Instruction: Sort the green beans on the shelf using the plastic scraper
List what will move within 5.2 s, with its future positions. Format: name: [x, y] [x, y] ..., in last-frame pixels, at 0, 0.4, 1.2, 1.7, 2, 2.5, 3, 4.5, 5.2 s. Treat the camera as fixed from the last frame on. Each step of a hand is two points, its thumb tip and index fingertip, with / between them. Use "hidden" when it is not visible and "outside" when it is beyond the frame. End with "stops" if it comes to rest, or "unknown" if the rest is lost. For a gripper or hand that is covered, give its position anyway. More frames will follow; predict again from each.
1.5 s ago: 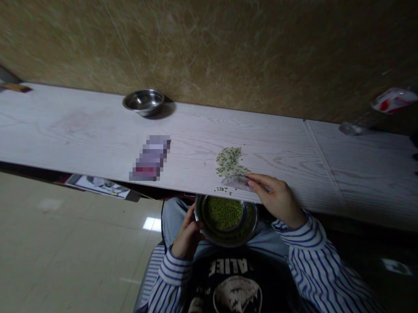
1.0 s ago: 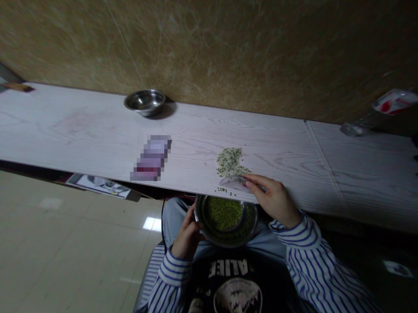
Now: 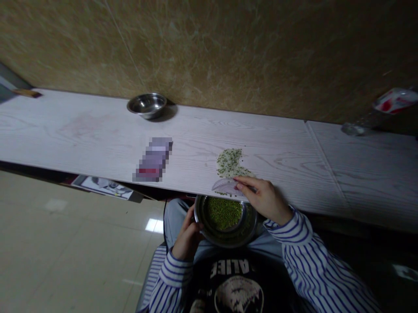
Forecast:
clear plastic scraper: [227, 187] [233, 191] [268, 186] [276, 188] [272, 187] [245, 185] [236, 169] [253, 166] [247, 145]
steel bowl of green beans: [226, 219] [228, 220] [227, 228] [227, 224] stops
left hand: [203, 223]/[200, 202] [205, 225]/[202, 202] [203, 233]/[200, 215] [206, 228]/[200, 210] [209, 226]/[202, 209] [205, 222]/[198, 207] [208, 220]/[202, 206] [211, 221]/[205, 204] [208, 220]/[203, 204]
right hand: [238, 184]/[231, 179] [245, 189]/[237, 184] [278, 189]/[274, 182] [288, 192]/[284, 184] [284, 189]/[278, 184] [257, 180]/[247, 180] [245, 164]/[237, 162] [254, 169]/[255, 160] [252, 146]/[248, 140]

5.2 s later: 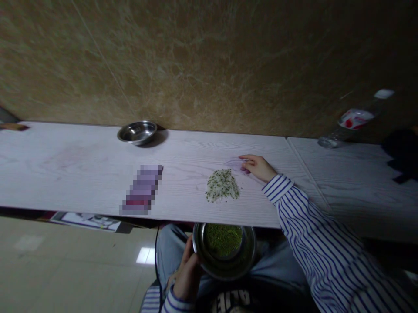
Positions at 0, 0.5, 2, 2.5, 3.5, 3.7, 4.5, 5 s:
clear plastic scraper: [236, 164] [234, 177] [241, 194] [236, 201] [260, 205] [259, 205] [256, 209] [250, 207]
left hand: [203, 250]/[198, 230] [202, 251]/[197, 229] [203, 255]/[198, 234] [204, 256]/[200, 234] stops
right hand: [241, 165]/[237, 159] [240, 177]/[233, 171] [249, 192]/[239, 185] [247, 199]/[235, 194] [271, 206]/[264, 196] [270, 207]/[262, 197] [267, 210]/[259, 200] [262, 209]/[253, 200]

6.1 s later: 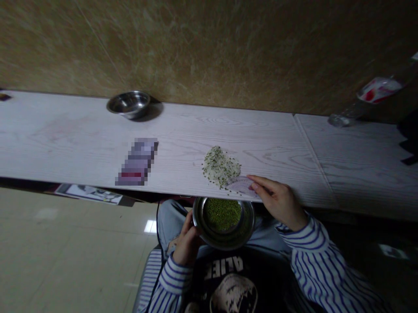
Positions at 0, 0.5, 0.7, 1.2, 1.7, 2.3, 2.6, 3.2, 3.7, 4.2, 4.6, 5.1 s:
clear plastic scraper: [241, 184] [236, 183] [236, 183] [231, 186] [227, 193] [219, 186] [220, 175] [226, 170] [229, 172] [230, 174] [232, 179] [240, 181]
right hand: [254, 184]/[245, 177] [250, 182]/[240, 175] [248, 182]/[238, 175] [244, 183]/[234, 177] [240, 189]/[228, 184] [232, 187]/[224, 180] [232, 175]/[225, 172] [239, 169]/[233, 165] [242, 171]/[235, 168] [244, 173]/[237, 170] [246, 179]/[238, 175] [255, 181]/[247, 179]

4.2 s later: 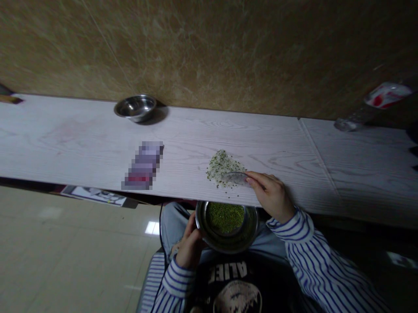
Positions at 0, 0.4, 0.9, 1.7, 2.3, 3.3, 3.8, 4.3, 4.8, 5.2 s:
clear plastic scraper: [236, 178] [237, 184] [246, 186] [252, 190] [250, 197] [242, 192] [235, 190] [234, 195] [233, 181] [237, 177]
right hand: [250, 178]/[242, 174] [252, 184]/[243, 180] [261, 186]/[253, 184] [267, 190]/[258, 186] [266, 198]/[259, 194] [257, 192]/[249, 187] [250, 189]/[243, 185] [250, 193]/[241, 189] [246, 180]/[238, 177] [250, 177]/[244, 172]

